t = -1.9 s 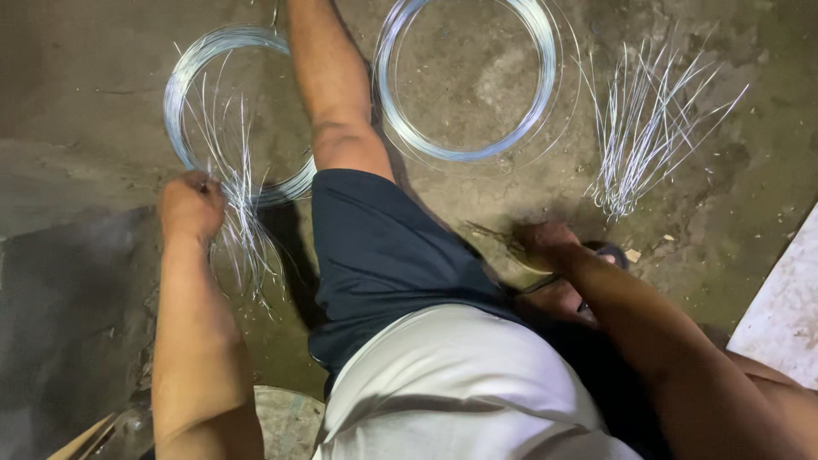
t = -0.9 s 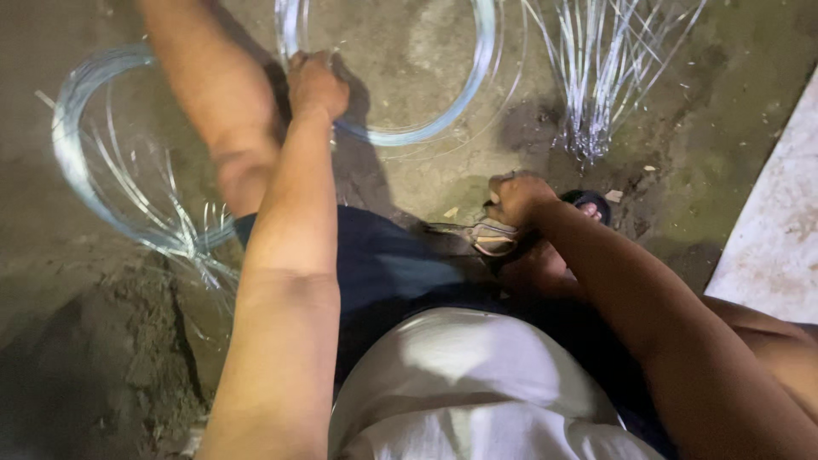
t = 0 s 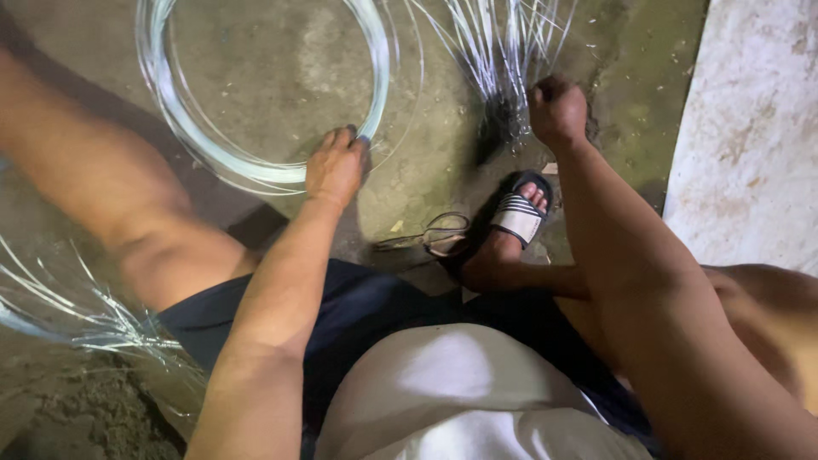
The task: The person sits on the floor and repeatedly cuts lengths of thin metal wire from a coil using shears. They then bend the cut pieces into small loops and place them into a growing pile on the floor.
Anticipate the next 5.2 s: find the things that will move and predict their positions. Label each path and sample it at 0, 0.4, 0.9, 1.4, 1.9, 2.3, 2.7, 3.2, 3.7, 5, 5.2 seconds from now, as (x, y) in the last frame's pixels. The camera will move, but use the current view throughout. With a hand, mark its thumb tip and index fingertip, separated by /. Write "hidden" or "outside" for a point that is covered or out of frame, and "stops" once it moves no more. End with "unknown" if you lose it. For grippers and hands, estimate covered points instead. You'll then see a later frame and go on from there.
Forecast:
coil of silver wire: (265, 61) (263, 68) (257, 97) stops
thin wire piece: hidden hidden (370, 180) (382, 205) (375, 254) (403, 273) (415, 226) (417, 222) (428, 261) (422, 270) (395, 260)
small metal ring: hidden hidden hidden hidden (480, 82) (440, 169) (427, 200) (430, 171) (473, 201) (456, 217) (450, 254)
left hand: (360, 154)/(361, 144) (356, 163)/(356, 156) (373, 184)/(371, 173) (384, 214)/(383, 190) (381, 275)/(379, 230) (403, 295)/(398, 252) (415, 271)/(423, 237) (417, 276)/(407, 256) (419, 310)/(419, 288) (418, 315)/(421, 295) (402, 281)/(406, 262)
right hand: (530, 92)/(532, 94) (561, 77)/(563, 72) (574, 42)/(573, 39) outside (488, 79)/(476, 78) (445, 180)/(435, 178) (429, 230)/(410, 213) (446, 177)/(437, 180) (524, 191)/(468, 207) (482, 208)/(469, 210) (472, 263)/(458, 255)

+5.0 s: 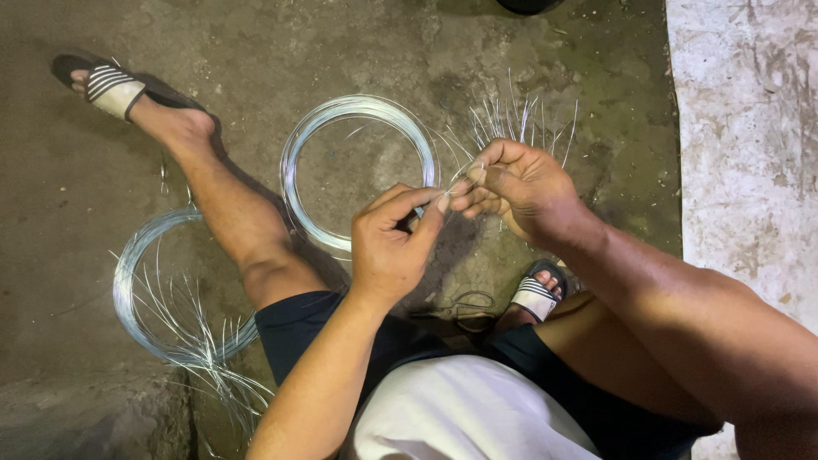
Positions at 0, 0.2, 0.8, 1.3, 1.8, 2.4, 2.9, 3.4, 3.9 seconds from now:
thin wire piece: (446, 194) (433, 185) (455, 223) (448, 213) (434, 203) (455, 231) (436, 210) (447, 228) (444, 223)
small metal ring: (467, 176) (461, 187) (483, 214) (462, 214) (453, 208) (482, 224) (456, 210) (465, 227) (466, 217)
left hand: (441, 206)/(443, 195) (435, 194)/(438, 187) (453, 230)/(458, 219) (450, 221)/(451, 210) (434, 208)/(434, 195) (450, 238)/(455, 226) (434, 211)/(433, 202) (445, 237)/(444, 230) (442, 234)/(443, 221)
right hand: (479, 170)/(473, 173) (472, 191)/(465, 189) (472, 201)/(466, 198) (472, 216)/(468, 209) (454, 215)/(442, 213) (468, 227)/(456, 231) (455, 216)/(451, 211) (470, 225)/(465, 221) (474, 228)/(473, 210)

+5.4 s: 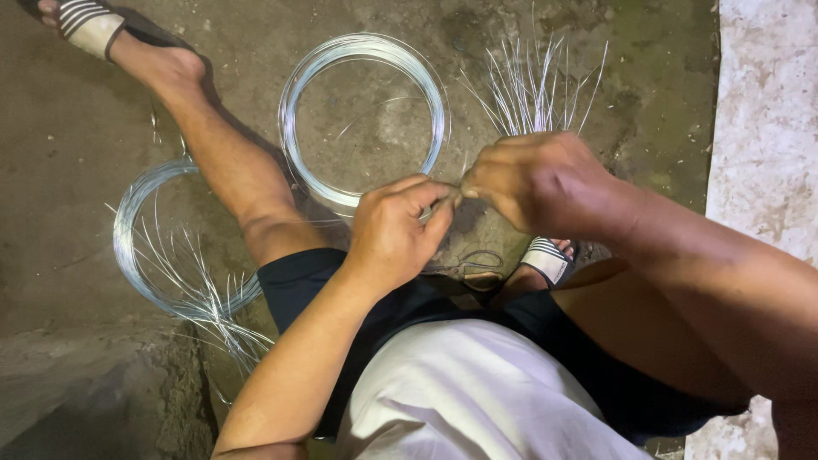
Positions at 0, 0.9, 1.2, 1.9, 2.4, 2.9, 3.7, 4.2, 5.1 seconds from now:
metal shears: (469, 270) (469, 270) (469, 270) (469, 270) (469, 270) (469, 270) (469, 245) (415, 164) (424, 225)
thin wire piece: (452, 193) (460, 198) (456, 198) (387, 135) (399, 171) (336, 211) (334, 230) (338, 241) (302, 250)
small metal ring: hidden (475, 193) (472, 193) (449, 181) (471, 234) (333, 344) (326, 346) (318, 362) hidden
left hand: (451, 205)/(453, 194) (455, 213)/(459, 200) (453, 212)/(454, 200) (423, 155)/(434, 141) (345, 109)/(359, 105) (347, 159)/(365, 158) (352, 186)/(359, 160) (361, 196)/(365, 154) (308, 224)/(309, 207)
right hand: (477, 192)/(476, 187) (474, 199)/(476, 209) (474, 200)/(480, 210) (459, 189)/(458, 177) (476, 241)/(472, 229) (506, 246)/(500, 229) (476, 255)/(476, 247) (427, 192)/(414, 188) (423, 236)/(434, 230)

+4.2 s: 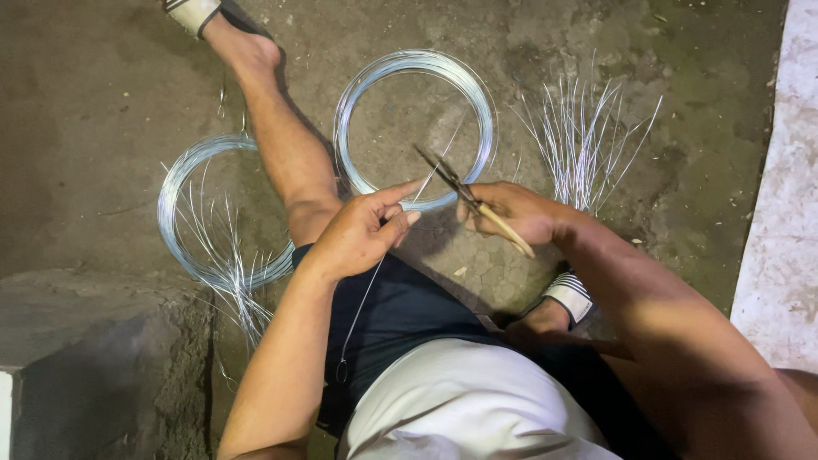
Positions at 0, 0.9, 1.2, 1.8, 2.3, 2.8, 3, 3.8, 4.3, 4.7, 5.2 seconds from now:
metal shears: (470, 199) (460, 254) (485, 291) (485, 274) stops
coil of silver wire: (414, 132) (414, 132) (414, 132) (414, 132) (414, 132) (419, 139) (420, 139) (423, 132) (428, 139) (433, 139) (423, 143)
thin wire piece: (383, 258) (344, 258) (231, 241) hidden hidden hidden hidden hidden hidden hidden hidden
left hand: (415, 220)/(427, 181) (356, 234)/(359, 218) (238, 250)/(231, 244) (236, 256)/(218, 243) (354, 167)/(349, 160) (367, 188)/(360, 182) (367, 185)/(359, 178) (376, 175)/(360, 153) (359, 155)/(355, 150) (356, 160)/(352, 151) (356, 158)/(346, 149)
right hand: (475, 228)/(463, 221) (456, 267)/(467, 263) (491, 300)/(497, 291) (572, 193)/(575, 187) (596, 205)/(596, 202) (585, 196)/(584, 196) (586, 195)/(582, 193) (587, 193)/(587, 196) (589, 186)/(594, 194) (594, 180)/(595, 181) (591, 181)/(593, 190)

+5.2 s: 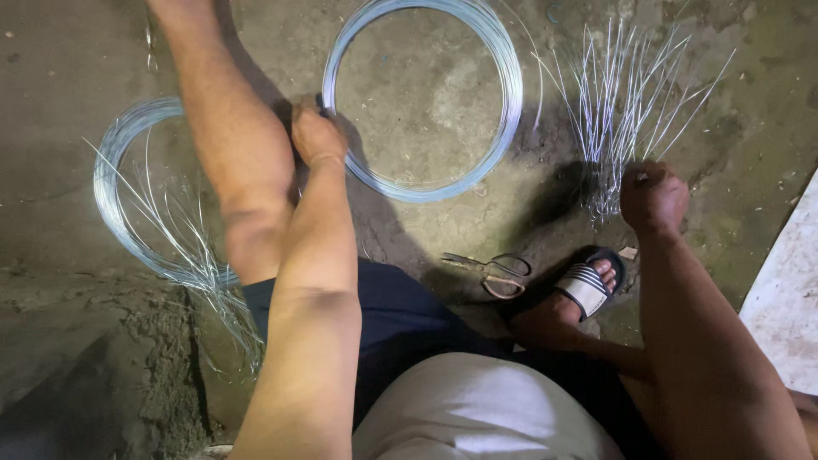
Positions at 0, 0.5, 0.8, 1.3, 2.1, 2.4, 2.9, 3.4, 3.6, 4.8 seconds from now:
left hand: (330, 113)/(316, 100) (468, 146)/(468, 127) (548, 127)/(549, 97) (550, 55)/(532, 42) (574, 53)/(571, 10) (521, 107)/(500, 57) (362, 166)/(349, 171) (356, 165)/(348, 166) (357, 157)/(351, 154) (173, 95)/(170, 80)
right hand: (636, 164)/(634, 173) (634, 168)/(635, 173) (634, 177)/(633, 177) (637, 176)/(636, 173) (639, 172)/(634, 166) (641, 170)/(638, 165) (640, 179)/(639, 177) (644, 165)/(644, 159) (639, 157)/(639, 153) (778, 93)/(788, 97)

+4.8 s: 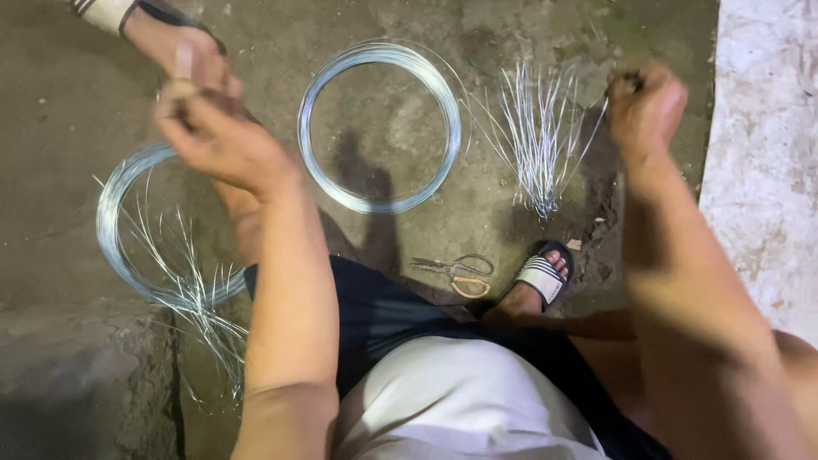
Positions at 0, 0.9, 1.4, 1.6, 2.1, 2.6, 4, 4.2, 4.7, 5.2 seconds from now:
thin wire piece: (184, 79) (504, 159) (535, 170) (538, 167) (538, 144) (542, 149) (548, 149) (545, 155) (540, 155) (539, 157)
small metal ring: (628, 84) (611, 86) (590, 94) (597, 96) (581, 124) (573, 128) (578, 131) (597, 124) (577, 131) (559, 141)
left hand: (191, 95)/(190, 86) (511, 113)/(501, 70) (550, 152)/(551, 145) (546, 146)/(545, 146) (540, 138)/(540, 124) (548, 157)/(545, 147) (551, 162)/(560, 138) (545, 161)/(548, 137) (547, 170)/(547, 148) (546, 173)/(547, 155)
right hand: (623, 84)/(629, 85) (603, 86)/(609, 74) (581, 100)/(583, 94) (582, 105)/(583, 94) (563, 143)/(591, 64) (583, 113)/(567, 111) (603, 120)/(602, 112) (592, 122)/(594, 117) (606, 129)/(596, 123) (578, 141)/(570, 137)

